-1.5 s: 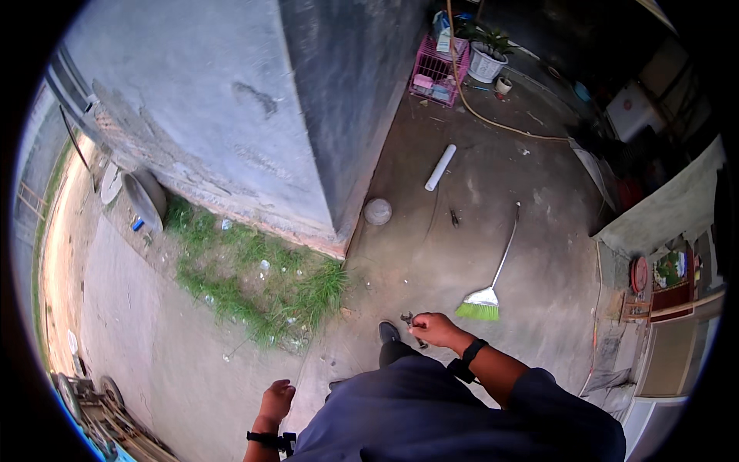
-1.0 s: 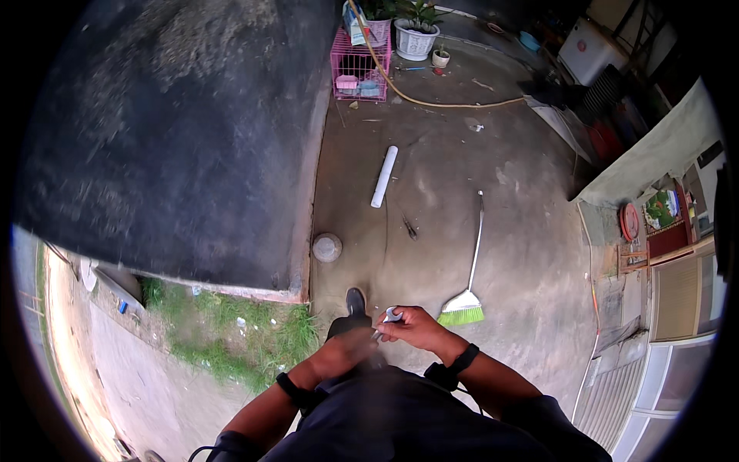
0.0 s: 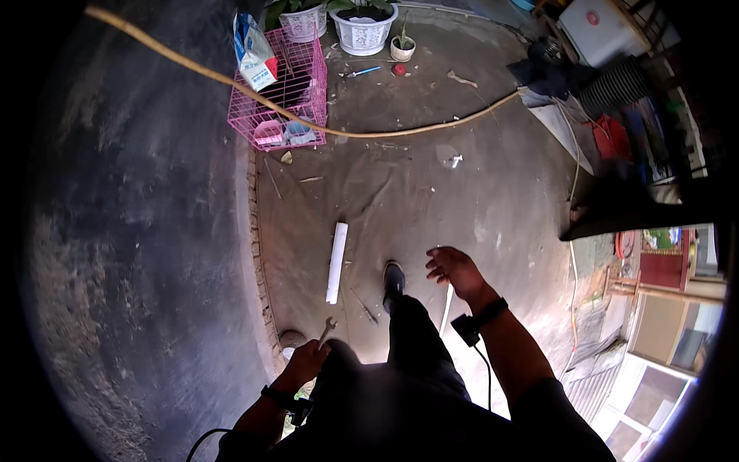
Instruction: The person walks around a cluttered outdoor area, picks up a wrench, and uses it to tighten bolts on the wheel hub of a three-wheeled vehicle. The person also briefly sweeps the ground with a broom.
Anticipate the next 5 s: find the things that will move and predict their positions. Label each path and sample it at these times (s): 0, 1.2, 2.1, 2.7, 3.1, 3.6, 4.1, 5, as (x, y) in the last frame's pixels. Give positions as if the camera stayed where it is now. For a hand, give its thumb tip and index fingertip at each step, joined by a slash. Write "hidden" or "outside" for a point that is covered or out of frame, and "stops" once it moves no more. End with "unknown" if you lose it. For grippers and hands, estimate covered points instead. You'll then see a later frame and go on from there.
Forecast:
small silver open-end wrench: (326, 334) (355, 173) (344, 159) (344, 170) (355, 163) (369, 156) (377, 146) (411, 139)
left hand: (328, 348)/(323, 355) (352, 176)/(350, 172) (341, 163)/(339, 159) (337, 173)/(337, 173) (352, 160)/(351, 163) (370, 162)/(370, 167) (380, 148)/(377, 160) (418, 142)/(417, 157)
right hand: (439, 253)/(431, 254) (327, 100)/(328, 105) (326, 107)/(328, 109) (371, 81)/(374, 88) (434, 118)/(439, 127) (466, 127)/(473, 142) (469, 126)/(475, 144) (470, 79)/(472, 96)

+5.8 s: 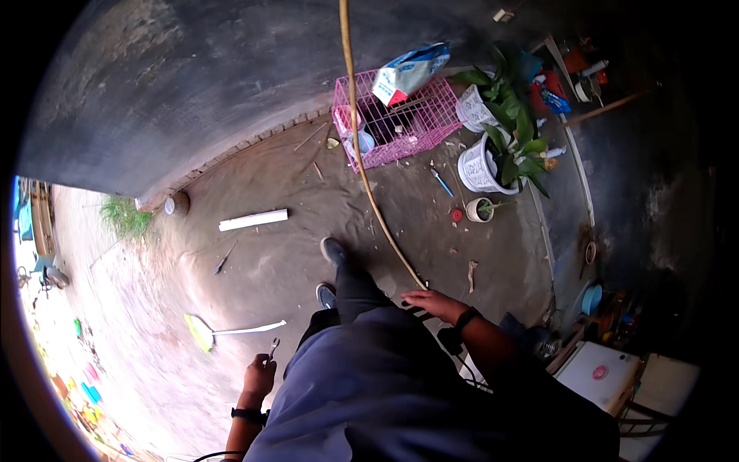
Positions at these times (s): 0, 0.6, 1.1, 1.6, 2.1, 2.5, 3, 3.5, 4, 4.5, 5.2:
small silver open-end wrench: (273, 351) (241, 378) (182, 383) (128, 350) (90, 319) (54, 278) (46, 242) (36, 191) (38, 174) (36, 147) (38, 130)
left hand: (273, 360)/(267, 357) (246, 385)/(253, 389) (184, 387)/(193, 389) (128, 355)/(135, 355) (88, 321)/(94, 324) (53, 279)/(57, 282) (45, 244)/(48, 247) (34, 193)/(36, 196) (37, 172)/(39, 175) (35, 147)/(36, 148) unknown
right hand: (408, 297)/(401, 297) (304, 246)/(312, 246) (155, 259)/(166, 257) (112, 241)/(121, 239) (73, 241)/(80, 239) (66, 221)/(68, 220) (49, 194)/(50, 195) (45, 158)/(45, 158) (46, 133)/(47, 134) (45, 116)/(45, 117) unknown

